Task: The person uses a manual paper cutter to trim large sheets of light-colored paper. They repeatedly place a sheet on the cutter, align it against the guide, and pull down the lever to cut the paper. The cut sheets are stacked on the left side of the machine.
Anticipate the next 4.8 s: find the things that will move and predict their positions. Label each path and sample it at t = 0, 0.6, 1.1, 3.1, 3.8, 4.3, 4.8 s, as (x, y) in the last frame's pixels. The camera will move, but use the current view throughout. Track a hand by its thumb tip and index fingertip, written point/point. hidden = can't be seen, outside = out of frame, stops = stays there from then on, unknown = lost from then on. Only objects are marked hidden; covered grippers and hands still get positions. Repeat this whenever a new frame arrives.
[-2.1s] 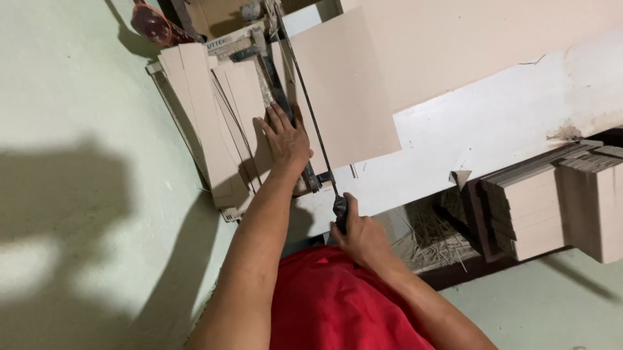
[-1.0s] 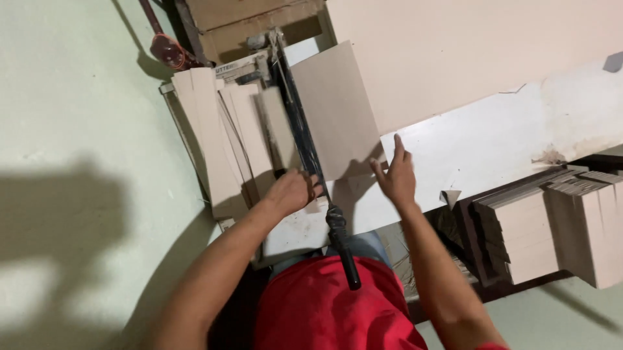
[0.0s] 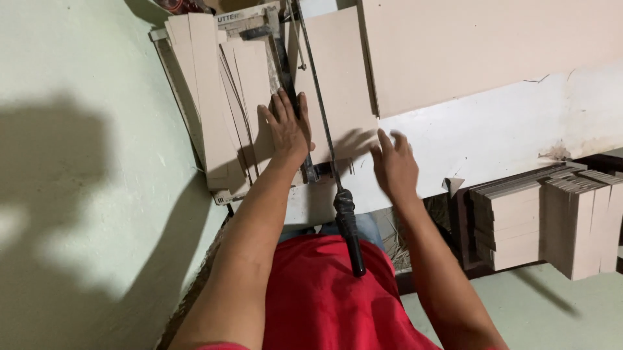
paper cutter lever with black handle: (334, 165) (329, 144) (334, 167) (334, 167) (334, 167) (334, 167) (329, 147)
small beige paper sheet: (333, 87) (341, 86) (342, 89) (338, 92) (341, 103) (316, 93) (320, 93)
narrow beige paper strip: hidden (307, 87) (300, 111) (264, 84) stops
narrow beige paper strip: hidden hidden hidden (306, 105) (255, 108) (246, 103) (246, 103)
left hand: (316, 145)/(300, 94) (312, 147)/(301, 95) (315, 169)/(310, 178) (319, 140)/(318, 141) (291, 147)/(289, 135) (315, 141)/(300, 100) (309, 142)/(299, 98)
right hand: (369, 150)/(375, 134) (334, 209)/(343, 181) (369, 145)/(382, 130) (352, 182)/(353, 172) (362, 141)/(361, 136) (340, 132)/(341, 125) (328, 218)/(344, 183)

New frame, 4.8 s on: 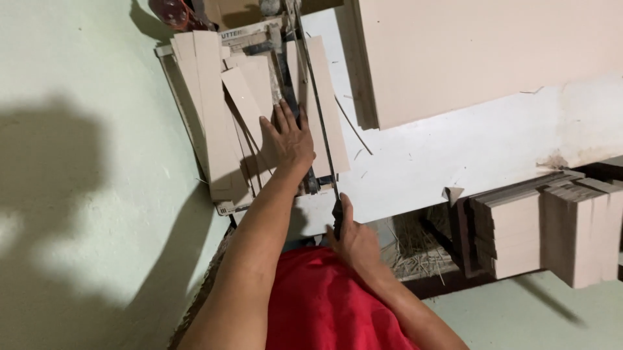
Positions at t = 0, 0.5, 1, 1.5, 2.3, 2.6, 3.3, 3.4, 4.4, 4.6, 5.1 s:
paper cutter lever with black handle: (329, 158) (333, 173) (334, 176) (334, 176) (334, 172) (326, 147) (339, 185) (341, 185) (333, 170) stops
small beige paper sheet: (319, 105) (332, 102) (329, 99) (318, 122) (311, 108) (304, 102) (304, 119) (296, 117) (269, 109) stops
large beige paper sheet: (492, 49) (492, 49) (492, 49) (492, 49) (492, 49) (492, 49) (492, 49) (492, 49) (492, 49) (568, 11) outside
narrow beige paper strip: hidden (298, 86) (258, 124) (258, 106) (256, 116) stops
left hand: (309, 153)/(299, 110) (308, 147)/(314, 114) (289, 179)/(293, 176) (276, 141)/(268, 112) (310, 157)/(297, 119) (311, 160)/(300, 112) (331, 176)/(324, 180) (323, 181)/(322, 183) (349, 117)/(335, 91) (397, 106)/(373, 89) (391, 97)/(385, 98)
right hand: (329, 228)/(344, 194) (332, 230)/(351, 195) (342, 144)/(351, 134) (338, 159)/(336, 148) (335, 224)/(347, 185) (341, 219)/(343, 188) (345, 251)/(353, 207) (348, 251)/(354, 209) (440, 153)/(445, 140) (434, 124)/(449, 96) (443, 131)/(446, 107)

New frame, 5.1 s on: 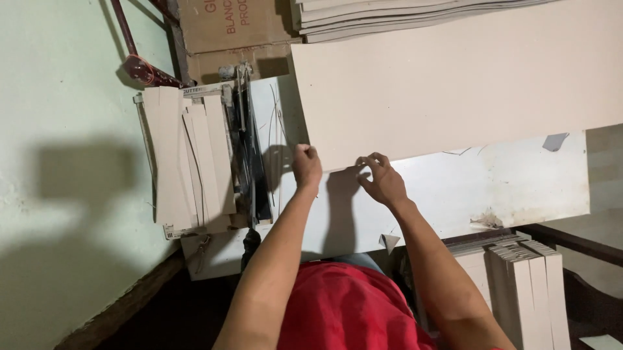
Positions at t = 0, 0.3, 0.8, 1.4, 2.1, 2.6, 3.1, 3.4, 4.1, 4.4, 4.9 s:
large beige paper sheet: (458, 86) (458, 88) (458, 85) (466, 89) (418, 148) (408, 146) (395, 138) (385, 132) (388, 134) (396, 150) (392, 158)
left hand: (313, 149)/(311, 150) (314, 145)/(316, 152) (317, 149)/(313, 144) (344, 167)/(340, 151) (202, 202)/(203, 187) (230, 97)/(214, 81) (236, 91)/(233, 87) (236, 99)/(233, 100) (238, 105)/(239, 100) (236, 124)/(240, 116) (219, 148)/(214, 147)
right hand: (356, 181)/(361, 162) (357, 178)/(363, 157) (353, 176)/(362, 159) (423, 157)/(411, 179) (352, 210)/(361, 220) (341, 212)/(347, 226) (334, 208)/(338, 223) (316, 200)/(311, 213) (318, 207)/(310, 219) (333, 225)/(327, 237) (339, 233)/(334, 246)

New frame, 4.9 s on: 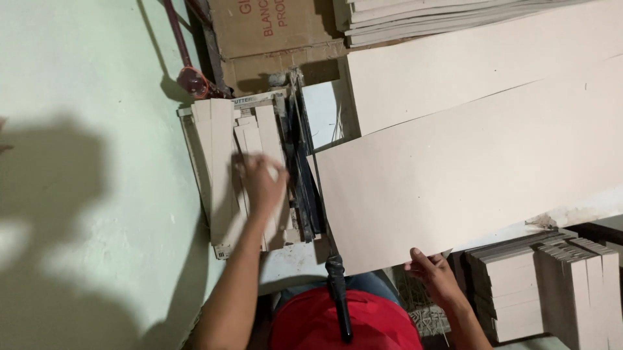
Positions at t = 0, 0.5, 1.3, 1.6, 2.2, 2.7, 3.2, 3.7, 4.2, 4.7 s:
paper cutter lever with black handle: (328, 231) (328, 231) (328, 231) (322, 213) (328, 223) (328, 223) (328, 223) (321, 202) (329, 223) (329, 223)
large beige paper sheet: (467, 170) (459, 151) (433, 149) (432, 144) (454, 157) (451, 157) (436, 149) (453, 147) (453, 147) (450, 157)
narrow beige paper strip: hidden hidden hidden hidden (304, 182) (271, 173) (266, 162) stops
narrow beige paper strip: hidden hidden hidden hidden hidden hidden hidden (305, 153) (302, 168) (255, 165)
left hand: (282, 167)/(278, 166) (270, 148)/(264, 133) (303, 202)/(296, 166) (305, 204)/(299, 165) (319, 210)/(319, 196) (289, 216)/(294, 206) (307, 202)/(298, 159) (307, 203)/(300, 158) (315, 217)/(308, 222) (272, 195)/(284, 183)
right hand: (414, 252)/(409, 265) (373, 217)/(369, 225) (357, 228)/(357, 238) (323, 295)/(340, 250) (362, 261)/(362, 242) (388, 213)/(391, 222) (360, 227)/(358, 233) (331, 273)/(337, 241) (381, 234)/(382, 227) (393, 216)/(393, 223)

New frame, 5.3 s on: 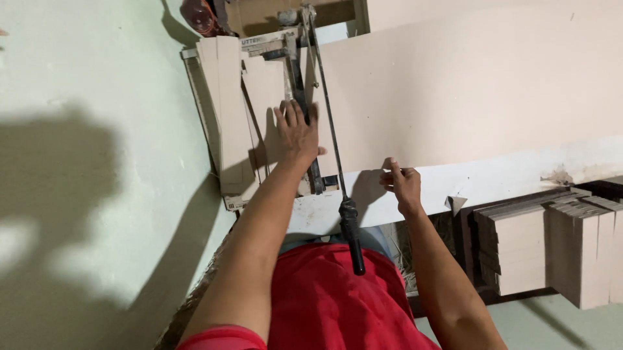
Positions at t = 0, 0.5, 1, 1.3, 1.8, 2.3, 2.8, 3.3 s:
paper cutter lever with black handle: (341, 175) (335, 156) (342, 172) (340, 173) (340, 173) (340, 173) (333, 147) (341, 179)
large beige paper sheet: (462, 89) (468, 89) (485, 87) (485, 87) (483, 104) (474, 94) (480, 93) (480, 93)
narrow beige paper strip: hidden hidden (318, 109) (292, 118) (256, 120) stops
narrow beige paper strip: hidden hidden hidden hidden hidden hidden (318, 108) (309, 129)
left hand: (324, 150)/(314, 106) (320, 155)/(311, 110) (317, 122)/(329, 126) (319, 180)/(313, 182) (310, 153)/(308, 133) (322, 153)/(306, 123) (321, 157)/(314, 108) (319, 177)/(318, 185)
right hand: (392, 158)/(386, 171) (333, 228)/(348, 193) (355, 226)/(362, 192) (396, 175)/(394, 178) (394, 168)/(394, 177) (369, 178)/(369, 188) (341, 220)/(349, 188) (355, 233)/(358, 202)

